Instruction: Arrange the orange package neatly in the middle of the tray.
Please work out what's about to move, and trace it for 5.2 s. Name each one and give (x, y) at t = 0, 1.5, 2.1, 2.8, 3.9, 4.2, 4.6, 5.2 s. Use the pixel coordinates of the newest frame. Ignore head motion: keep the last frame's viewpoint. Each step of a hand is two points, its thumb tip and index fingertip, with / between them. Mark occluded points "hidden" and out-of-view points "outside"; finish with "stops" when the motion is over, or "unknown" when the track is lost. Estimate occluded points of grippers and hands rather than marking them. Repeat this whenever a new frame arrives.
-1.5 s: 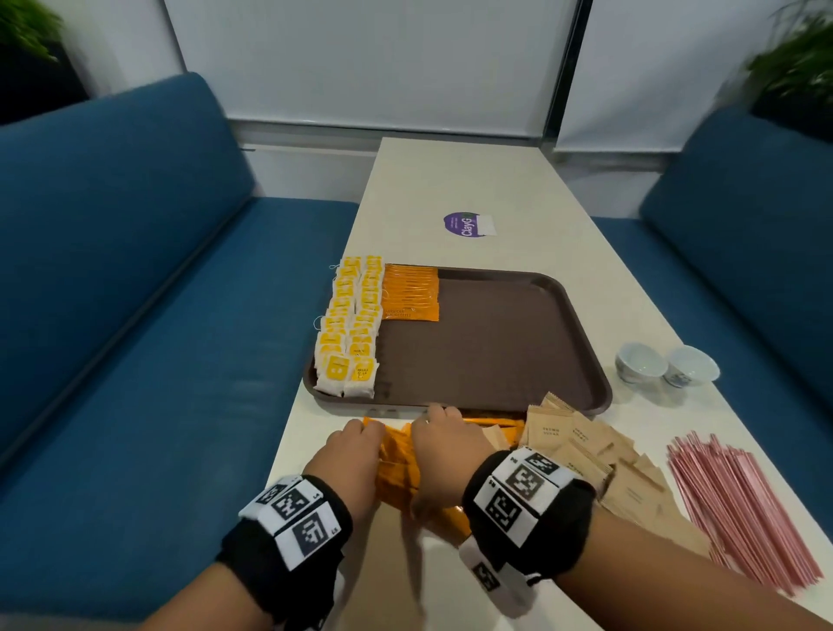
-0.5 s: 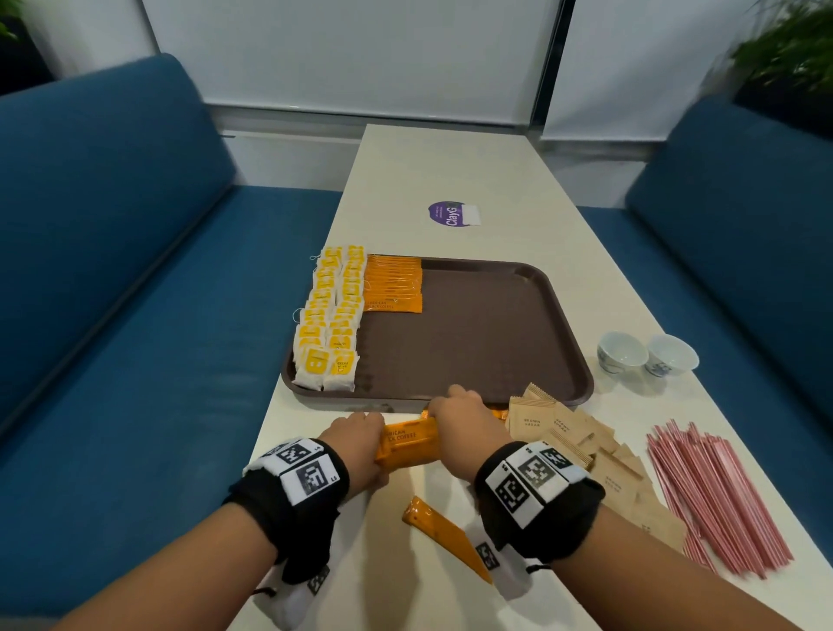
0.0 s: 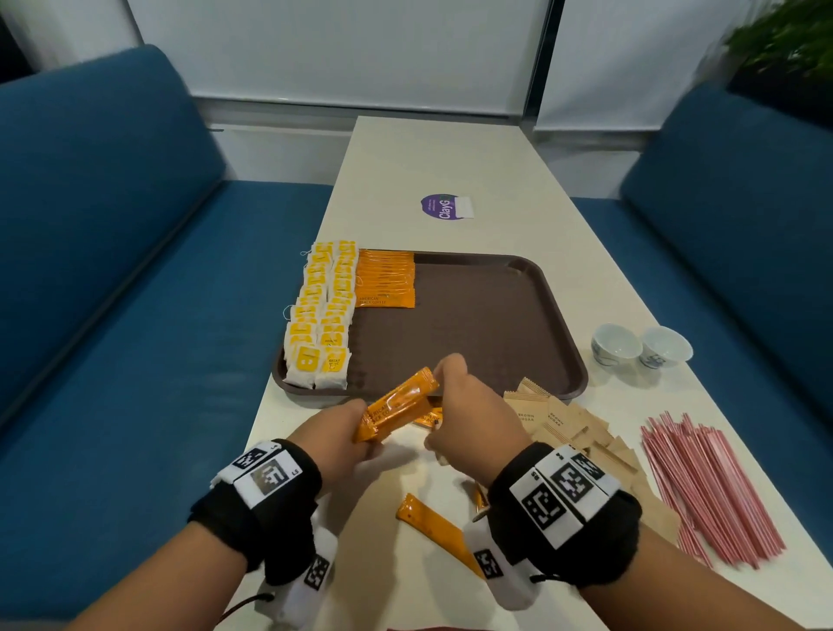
bunch of orange stick packets: (396, 406) (355, 391) (362, 343) (377, 348) (338, 325) (338, 348) (336, 358) (341, 362)
orange stick packet: hidden (439, 430) (427, 348) (426, 323) (396, 315) (410, 301) (382, 304) (380, 307)
left hand: (382, 441)/(376, 433) (369, 374)/(375, 377) (371, 327)/(378, 327) (401, 329)/(392, 325) (355, 319)/(356, 319) (349, 334)/(353, 333) (347, 343)/(350, 340) (355, 347)/(354, 346)
right hand: (435, 423)/(433, 382) (418, 400)/(414, 395) (468, 365)/(470, 366) (409, 334)/(416, 317) (402, 326)/(406, 322) (421, 297)/(422, 297) (393, 306)/(403, 298) (391, 308)/(412, 281)

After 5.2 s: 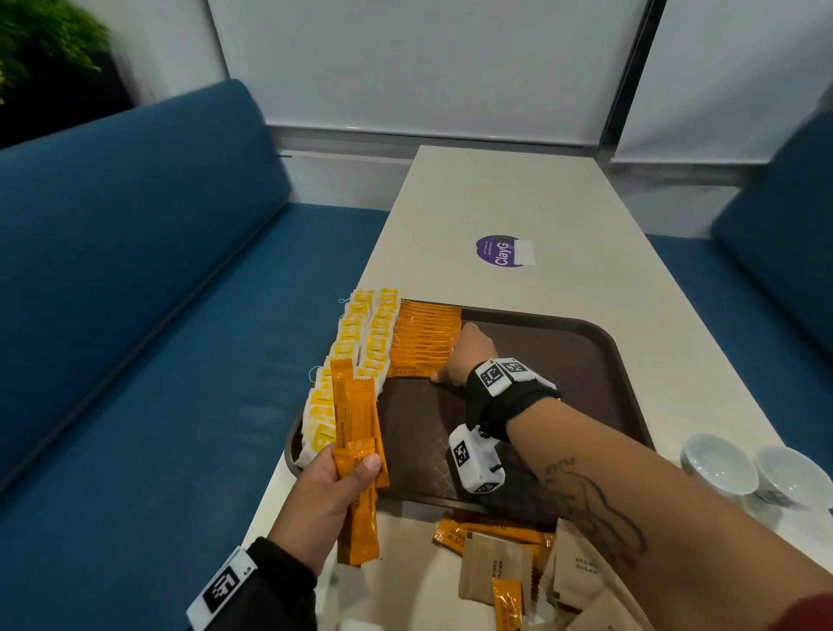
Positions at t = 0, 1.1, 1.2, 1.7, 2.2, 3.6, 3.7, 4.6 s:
bunch of orange stick packets: (357, 461) (368, 460) (374, 461) (357, 475) (338, 467) (361, 493) (363, 498) (341, 456)
orange stick packet: hidden hidden (385, 406) (408, 375) (426, 375) hidden hidden hidden
orange stick packet: hidden hidden hidden hidden hidden (377, 441) (379, 448) (409, 424)
left hand: (374, 447)/(376, 436) (389, 448)/(389, 438) (396, 456)/(391, 450) (379, 465)/(374, 455) (361, 447)/(355, 429) (394, 474)/(384, 466) (393, 483)/(386, 479) (369, 433)/(369, 415)
right hand: (428, 375)/(456, 343) (398, 333)/(415, 348) (376, 356)/(390, 366) (438, 364)/(429, 347) (453, 370)/(452, 365) (385, 404)/(392, 401) (396, 404)/(400, 402) (423, 415)/(418, 361)

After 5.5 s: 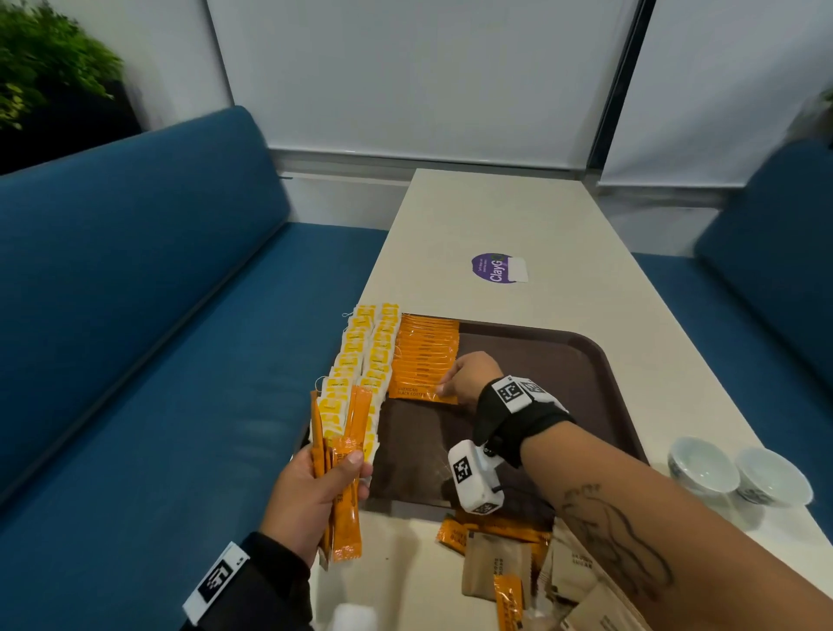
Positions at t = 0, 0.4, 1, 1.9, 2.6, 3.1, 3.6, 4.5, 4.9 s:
bunch of orange stick packets: (341, 474) (344, 475) (350, 480) (348, 489) (365, 497) (348, 477) (330, 485) (350, 492) (336, 465)
orange stick packet: hidden hidden hidden (400, 450) (415, 468) (422, 433) (421, 401) (416, 401) (401, 409)
orange stick packet: hidden hidden hidden hidden hidden hidden hidden (361, 507) (383, 480)
left hand: (357, 446)/(357, 440) (360, 451)/(359, 442) (365, 453)/(364, 445) (366, 444)/(377, 428) (411, 468)/(401, 444) (375, 443)/(371, 437) (351, 440)/(352, 434) (367, 447)/(362, 441) (373, 433)/(368, 435)
right hand: (433, 390)/(443, 389) (430, 390)/(450, 382) (438, 396)/(450, 387) (432, 434)/(416, 423) (433, 436)/(427, 435) (440, 417)/(437, 413) (429, 392)/(448, 383) (431, 402)/(445, 374) (383, 418)/(404, 414)

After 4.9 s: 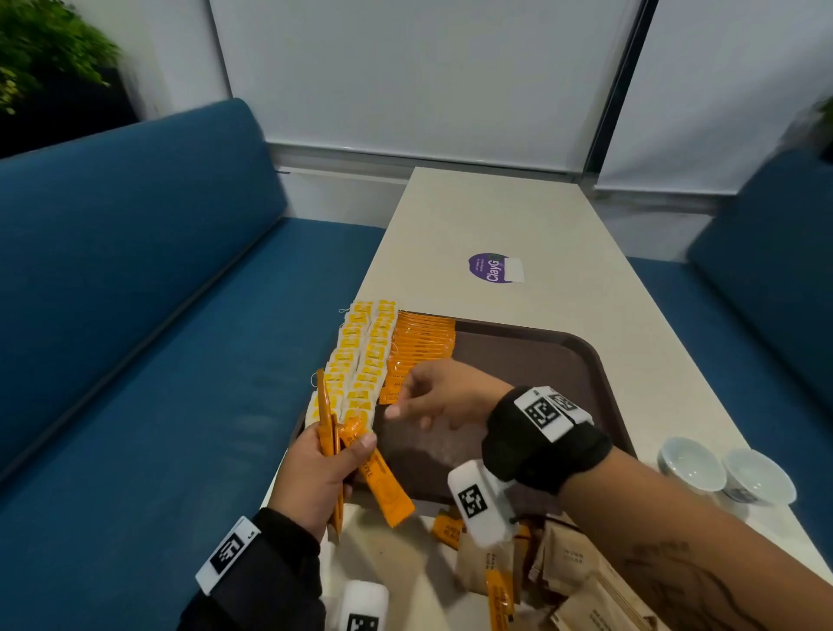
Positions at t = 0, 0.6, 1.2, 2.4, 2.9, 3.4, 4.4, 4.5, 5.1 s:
bunch of orange stick packets: (332, 459) (355, 474) (331, 475) (331, 478) (331, 477) (325, 477) (365, 495) (368, 504) (333, 517)
orange stick packet: (379, 475) (396, 449) (448, 396) (411, 399) (412, 406) (406, 404) (408, 411) stops
orange stick packet: hidden hidden hidden hidden hidden hidden (382, 444) (390, 448) (413, 447)
left hand: (369, 428)/(364, 430) (398, 470)/(388, 447) (358, 434)/(365, 451) (360, 445)/(359, 462) (360, 442)/(361, 458) (353, 442)/(356, 459) (405, 475)/(400, 469) (416, 492)/(403, 480) (364, 456)/(371, 464)
right hand: (380, 413)/(401, 409) (396, 453)/(387, 410) (442, 393)/(444, 390) (416, 397)/(443, 353) (410, 400)/(438, 352) (410, 403)/(421, 383) (403, 379)/(419, 391) (392, 395)/(404, 407) (458, 425)/(455, 416)

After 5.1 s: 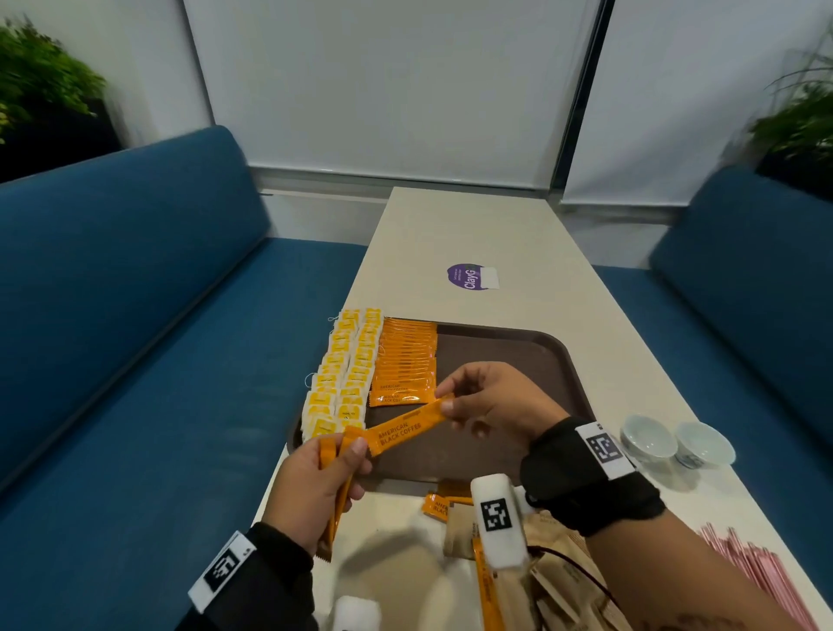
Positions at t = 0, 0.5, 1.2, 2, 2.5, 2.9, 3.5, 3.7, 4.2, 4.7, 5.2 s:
bunch of orange stick packets: (333, 492) (329, 470) (326, 475) (327, 470) (343, 475) (320, 485) (316, 465) (316, 469) (313, 478) hidden hidden
orange stick packet: (402, 428) (413, 404) (400, 403) (400, 403) (396, 400) (392, 397) (392, 397) hidden hidden hidden hidden
orange stick packet: hidden hidden hidden hidden (356, 447) (389, 422) (377, 426) (403, 398) (400, 406) (400, 408) (393, 406)
orange stick packet: hidden hidden hidden hidden hidden hidden hidden hidden hidden (321, 479) (352, 452)
left hand: (359, 437)/(365, 445) (356, 429)/(352, 424) (352, 434)/(350, 429) (352, 429)/(355, 427) (378, 448)/(370, 442) (360, 438)/(362, 439) (354, 425)/(354, 427) (353, 423)/(350, 431) (343, 422)/(342, 441) (339, 435)/(347, 439) (328, 426)/(337, 428)
right hand: (441, 405)/(438, 397) (429, 402)/(427, 396) (414, 395)/(432, 373) (412, 389)/(423, 382) (354, 404)/(373, 410) (415, 399)/(425, 395) (405, 416)/(402, 408) (417, 394)/(418, 391) (409, 398)/(426, 392) (411, 405)/(424, 389) (375, 388)/(392, 399)

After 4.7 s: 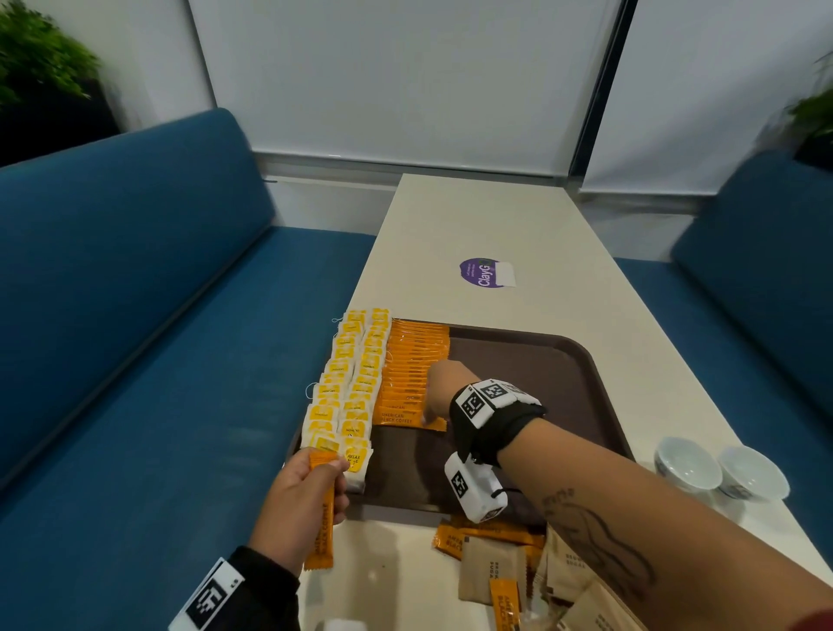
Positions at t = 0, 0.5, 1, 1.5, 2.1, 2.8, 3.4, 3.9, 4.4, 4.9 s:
orange stick packet: (321, 510) (356, 478) (387, 436) (400, 481) (414, 430) (408, 426) (412, 432) stops
orange stick packet: (505, 606) (505, 606) (505, 606) (505, 606) (505, 606) (505, 606) (505, 606) (497, 607) (489, 608) (479, 622)
brown paper sugar packet: (492, 569) (492, 569) (492, 569) (492, 569) (492, 569) (492, 569) (481, 585) (498, 575) hidden hidden
left hand: (342, 459)/(350, 465) (329, 450)/(339, 452) (383, 470)/(381, 465) (377, 482)/(387, 488) (314, 497)/(317, 473) (321, 496)/(319, 468) (459, 560)/(483, 525) (451, 560)/(475, 521) (447, 555)/(472, 528) (455, 558)/(489, 508)
right hand: (421, 418)/(435, 399) (382, 405)/(400, 417) (382, 469)/(386, 464) (402, 490)/(400, 473) (415, 423)/(434, 408) (407, 420)/(425, 399) (511, 603)/(497, 593) (484, 624)/(475, 606) (505, 574)/(481, 552) outside/(487, 610)

